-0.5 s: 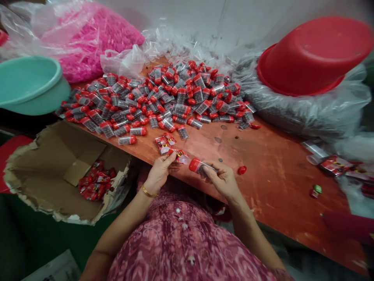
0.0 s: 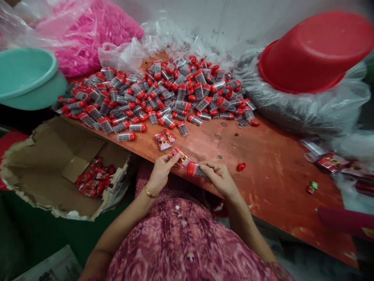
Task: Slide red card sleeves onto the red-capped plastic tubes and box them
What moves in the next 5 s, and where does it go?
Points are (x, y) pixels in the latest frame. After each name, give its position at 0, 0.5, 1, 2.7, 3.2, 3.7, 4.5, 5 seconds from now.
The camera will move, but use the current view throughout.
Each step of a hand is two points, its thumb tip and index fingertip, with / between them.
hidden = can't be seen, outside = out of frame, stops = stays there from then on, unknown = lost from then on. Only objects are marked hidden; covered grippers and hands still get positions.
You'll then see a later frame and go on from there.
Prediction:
red printed card sleeve: (181, 158) (182, 160) (179, 156) (94, 160) hidden hidden hidden hidden
red-capped plastic tube: (197, 170) (195, 173) (186, 162) (95, 158) hidden hidden hidden hidden
red printed card sleeve: (169, 137) (169, 137) (169, 137) (169, 137) (169, 136) (177, 133) (171, 140) (175, 143)
red-capped plastic tube: (182, 129) (182, 129) (182, 129) (182, 128) (184, 135) (186, 136) (189, 140) (186, 153)
left hand: (182, 154)/(181, 157) (182, 154)/(181, 159) (189, 158)/(183, 157) (106, 157)/(99, 158) (172, 136)/(168, 139) (179, 137)/(177, 144) (170, 132)/(170, 137) (177, 136)/(175, 142)
right hand: (199, 166)/(198, 174) (197, 167)/(194, 174) (192, 163)/(187, 165) (182, 132)/(187, 126) (185, 141)/(188, 136) (181, 137)/(179, 143) (186, 145)/(187, 140) (193, 149)/(190, 166)

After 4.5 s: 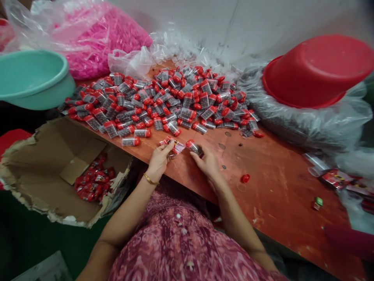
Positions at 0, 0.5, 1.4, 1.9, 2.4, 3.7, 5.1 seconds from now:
red printed card sleeve: (176, 148) (181, 151) (184, 150) (182, 151) (191, 155) (64, 105) (126, 102)
red-capped plastic tube: (195, 148) (193, 163) (192, 160) (188, 163) (193, 160) (64, 104) (126, 102)
pile of red-capped plastic tubes: (165, 100) (165, 100) (165, 100) (165, 100) (165, 100) (167, 103) (175, 100)
left hand: (176, 140)/(175, 144) (183, 145)/(180, 150) (191, 154)/(191, 156) (193, 156)/(192, 156) (198, 160)/(202, 169) (71, 105)/(74, 107) (130, 105)/(129, 105)
right hand: (191, 153)/(192, 148) (199, 159)/(195, 175) (199, 157)/(189, 173) (195, 160)/(188, 174) (193, 171)/(190, 182) (117, 144)/(110, 134) (159, 129)/(153, 122)

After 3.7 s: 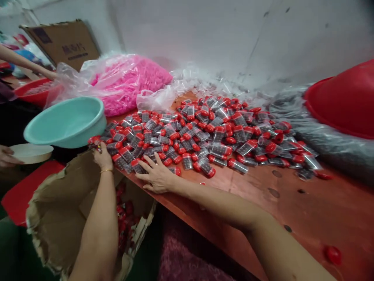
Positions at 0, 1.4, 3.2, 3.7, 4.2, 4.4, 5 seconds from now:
red printed card sleeve: (95, 143) (152, 137) (138, 158) stops
red-capped plastic tube: (95, 143) (152, 137) (139, 157) stops
red printed card sleeve: (204, 194) (204, 194) (204, 194) (204, 194) (206, 196) (205, 194) (200, 187)
pile of red-capped plastic tubes: (196, 137) (206, 135) (186, 120) (193, 127) (200, 128) stops
left hand: (101, 143)/(104, 143) (157, 141)/(155, 140) unknown
right hand: (143, 188)/(136, 175) (189, 167)/(181, 158) (222, 172)/(218, 166) (220, 169)/(218, 160) (205, 198)/(210, 189) (201, 197)/(208, 188) (214, 193)/(212, 185)

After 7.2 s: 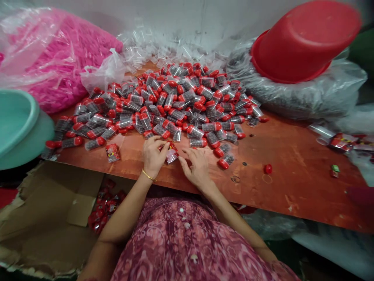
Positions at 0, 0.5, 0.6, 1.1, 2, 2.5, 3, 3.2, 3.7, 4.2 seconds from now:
red printed card sleeve: (171, 153) (174, 155) (174, 155) (172, 152) (183, 160) (183, 155) (176, 154) (178, 154) (180, 155) (181, 157)
red-capped plastic tube: hidden (199, 154) (199, 154) (198, 154) (202, 171) (197, 158) (198, 156) (201, 163) (198, 169) (198, 168)
left hand: (168, 142)/(167, 144) (178, 154)/(177, 154) (177, 157)/(175, 156) (172, 148)/(171, 153) (183, 153)/(182, 155) (189, 154)/(185, 159) (177, 149)/(177, 151) (175, 147)/(175, 151) (177, 150)/(177, 154) (179, 152)/(179, 156)
right hand: (180, 157)/(180, 151) (180, 154)/(180, 163) (178, 155)/(177, 163) (193, 160)/(196, 151) (198, 172)/(196, 172) (194, 159)/(198, 158) (198, 155)/(199, 156) (206, 160)/(204, 161) (199, 164)/(198, 168) (201, 164)/(199, 168)

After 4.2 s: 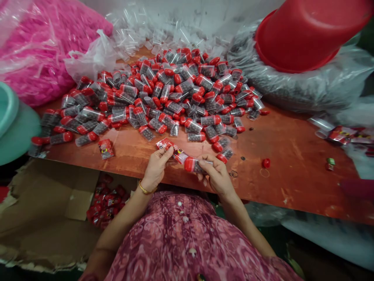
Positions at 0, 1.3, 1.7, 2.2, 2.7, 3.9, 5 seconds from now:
red printed card sleeve: (178, 154) (174, 145) (176, 143) (177, 144) (172, 143) (175, 140) (177, 146)
red-capped plastic tube: (195, 165) (186, 157) (187, 156) (189, 157) (185, 157) (184, 153) (191, 156)
left hand: (175, 148)/(176, 152) (185, 154)/(179, 151) (179, 150)/(173, 155) (183, 154)/(182, 153) (183, 150)/(185, 151) (180, 148)/(182, 157) (183, 145)/(182, 148)
right hand: (199, 160)/(197, 165) (190, 156)/(187, 157) (192, 156)/(187, 156) (192, 157)/(187, 157) (187, 160)/(182, 160) (191, 155)/(188, 157) (194, 153)/(190, 158)

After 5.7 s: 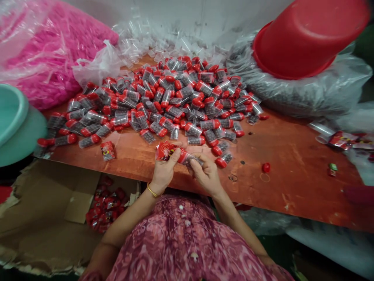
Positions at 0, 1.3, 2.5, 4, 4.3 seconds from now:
red printed card sleeve: (171, 152) (179, 151) (178, 154) (178, 155) (181, 145)
left hand: (180, 149)/(179, 145) (181, 147)/(179, 148) (181, 146)/(176, 148) (190, 156)/(184, 157) (191, 153)/(188, 155)

